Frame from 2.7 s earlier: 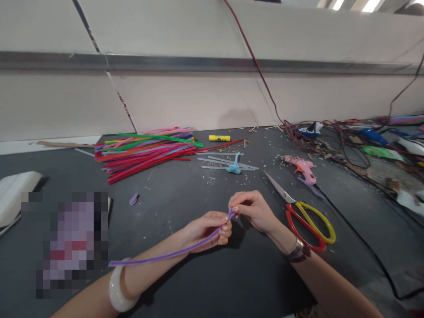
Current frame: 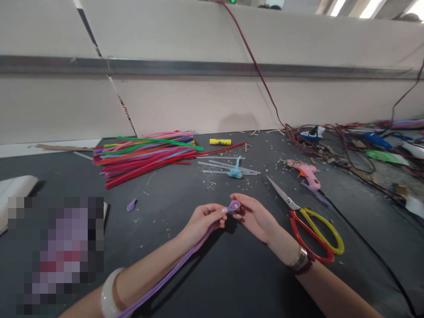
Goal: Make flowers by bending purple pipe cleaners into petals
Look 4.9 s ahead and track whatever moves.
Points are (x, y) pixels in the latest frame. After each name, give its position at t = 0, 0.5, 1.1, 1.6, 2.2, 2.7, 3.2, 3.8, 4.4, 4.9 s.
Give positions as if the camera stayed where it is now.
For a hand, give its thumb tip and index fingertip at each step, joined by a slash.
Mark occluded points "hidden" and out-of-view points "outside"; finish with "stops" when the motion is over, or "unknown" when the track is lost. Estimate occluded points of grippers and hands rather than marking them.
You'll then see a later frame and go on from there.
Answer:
long purple pipe cleaner: (187, 256) (186, 257) (186, 255) (188, 252) (192, 252) (191, 254) (177, 259) (179, 259) (192, 265) (237, 251)
left hand: (229, 210)/(227, 215) (228, 209)/(227, 215) (227, 208)/(227, 212) (224, 206)/(225, 211) (228, 209)/(227, 215) (227, 210)/(228, 216) (231, 215)/(231, 222) (231, 215)/(229, 222) (222, 205)/(223, 203) (218, 203)/(219, 201)
right hand: (237, 197)/(233, 198) (234, 201)/(230, 205) (234, 200)/(234, 203) (235, 196)/(227, 198) (232, 199)/(230, 208) (232, 201)/(233, 205) (229, 205)/(229, 210) (232, 210)/(232, 212) (234, 208)/(226, 201) (228, 215)/(220, 212)

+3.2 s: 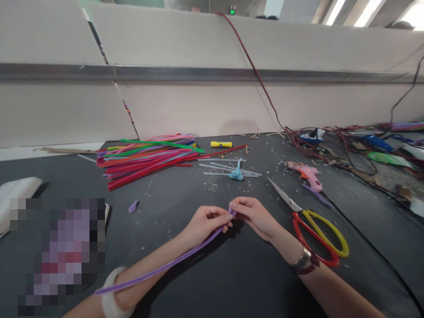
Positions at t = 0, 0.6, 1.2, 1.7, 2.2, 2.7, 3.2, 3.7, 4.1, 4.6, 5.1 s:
long purple pipe cleaner: (179, 260) (181, 260) (193, 266) (239, 252) (300, 219) (273, 254) (272, 239) (268, 201) (280, 227) (236, 256) (274, 190)
left hand: (233, 216)/(233, 223) (232, 216)/(231, 223) (223, 206)/(224, 204) (220, 203)/(220, 202) (220, 202)/(221, 203) (218, 201)/(220, 193) (221, 203)/(221, 202) stops
right hand: (230, 205)/(231, 211) (234, 210)/(233, 212) (236, 208)/(228, 201) (230, 216)/(221, 213) (232, 204)/(230, 204) (232, 215)/(225, 213) (233, 215)/(227, 214) (231, 206)/(228, 204) (233, 211)/(228, 212) (232, 220)/(222, 219) (234, 209)/(231, 209)

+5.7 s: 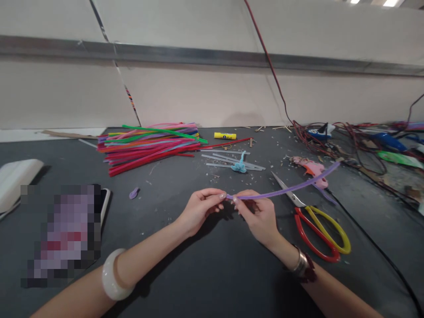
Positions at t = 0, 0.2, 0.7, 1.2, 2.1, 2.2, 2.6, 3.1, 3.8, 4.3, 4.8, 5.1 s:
long purple pipe cleaner: (280, 192) (281, 193) (261, 185) (278, 193) (247, 248) (220, 215) (232, 161) (232, 161) (245, 260) (225, 264) (201, 261) (186, 218)
left hand: (225, 198)/(225, 195) (226, 197)/(226, 197) (224, 195)/(225, 192) (224, 197)/(222, 192) (231, 209)/(231, 197) (229, 202)/(230, 197) (224, 196)/(226, 194) (209, 164)/(206, 161) (218, 195)/(220, 194) (220, 203)/(220, 201) (222, 203)/(221, 202) (222, 204)/(223, 199)
right hand: (237, 199)/(234, 200) (235, 201)/(230, 201) (236, 194)/(236, 196) (235, 201)/(232, 202) (233, 203)/(226, 203) (234, 202)/(228, 203) (235, 195)/(234, 195) (240, 194)/(235, 193) (232, 203)/(225, 194) (225, 209)/(218, 205) (224, 210)/(220, 205) (226, 205)/(223, 203)

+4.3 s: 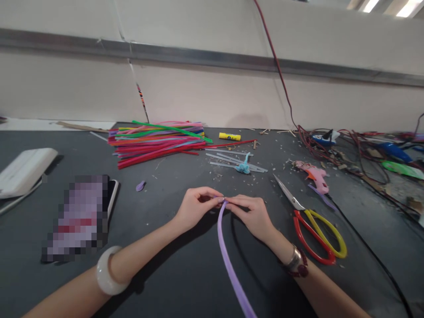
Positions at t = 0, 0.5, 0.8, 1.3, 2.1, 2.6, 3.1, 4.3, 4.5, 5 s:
long purple pipe cleaner: (225, 254) (203, 250) (191, 211) (182, 177) (184, 174) (209, 168) (214, 169) (220, 188) stops
left hand: (223, 200)/(223, 198) (225, 200)/(223, 199) (225, 201)/(225, 197) (224, 198)/(226, 193) (225, 201)/(225, 198) (222, 196)/(223, 197) (223, 198)/(222, 197) (226, 209)/(235, 202) (225, 206)/(235, 200) (225, 206)/(230, 201)
right hand: (227, 206)/(221, 202) (226, 207)/(223, 202) (228, 202)/(225, 200) (230, 200)/(227, 198) (225, 205)/(222, 205) (225, 210)/(223, 207) (223, 211)/(220, 206) (230, 205)/(231, 202) stops

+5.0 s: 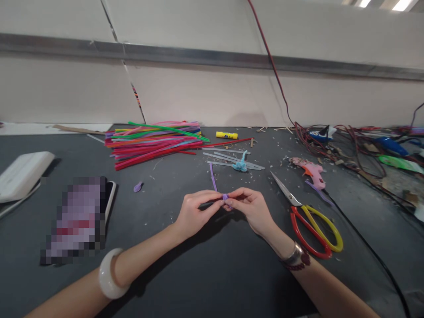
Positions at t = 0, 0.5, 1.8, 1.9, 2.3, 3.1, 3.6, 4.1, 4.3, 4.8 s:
long purple pipe cleaner: (215, 185) (217, 189) (225, 193) (225, 194) (226, 194) (226, 201) (226, 200) (225, 201) (223, 202) (224, 205)
left hand: (222, 204)/(227, 199) (223, 204)/(229, 205) (220, 193)/(225, 193) (220, 194)/(224, 195) (222, 196)/(226, 195) (223, 204)/(229, 199) (223, 200)/(227, 202) (223, 202)/(228, 202) (223, 205)/(225, 202) (221, 210)/(224, 199)
right hand: (228, 202)/(228, 198) (227, 203)/(228, 199) (232, 203)/(225, 193) (231, 204)/(225, 198) (232, 200)/(228, 201) (231, 205)/(228, 205) (231, 203)/(225, 200) (232, 203)/(228, 206) (231, 206)/(227, 209) (229, 209)/(226, 213)

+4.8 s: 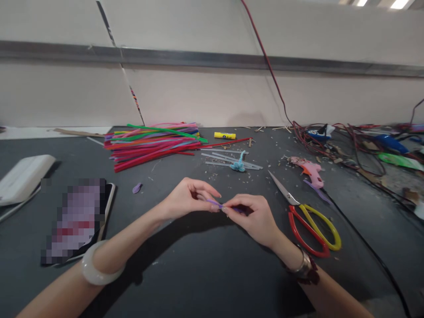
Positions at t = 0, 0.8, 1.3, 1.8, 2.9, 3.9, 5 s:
long purple pipe cleaner: (221, 206) (222, 201) (219, 197) (225, 203) (226, 239) (220, 230) (203, 230)
left hand: (217, 211)/(220, 200) (212, 198)/(216, 202) (211, 192)/(215, 195) (218, 188)/(220, 187) (234, 225)/(231, 228) (232, 217)/(227, 217) (211, 218)/(213, 218)
right hand: (225, 209)/(222, 213) (228, 205)/(225, 206) (227, 202)/(222, 203) (225, 206)/(225, 208) (233, 200)/(228, 202) (238, 189)/(226, 194) (306, 224)/(305, 219)

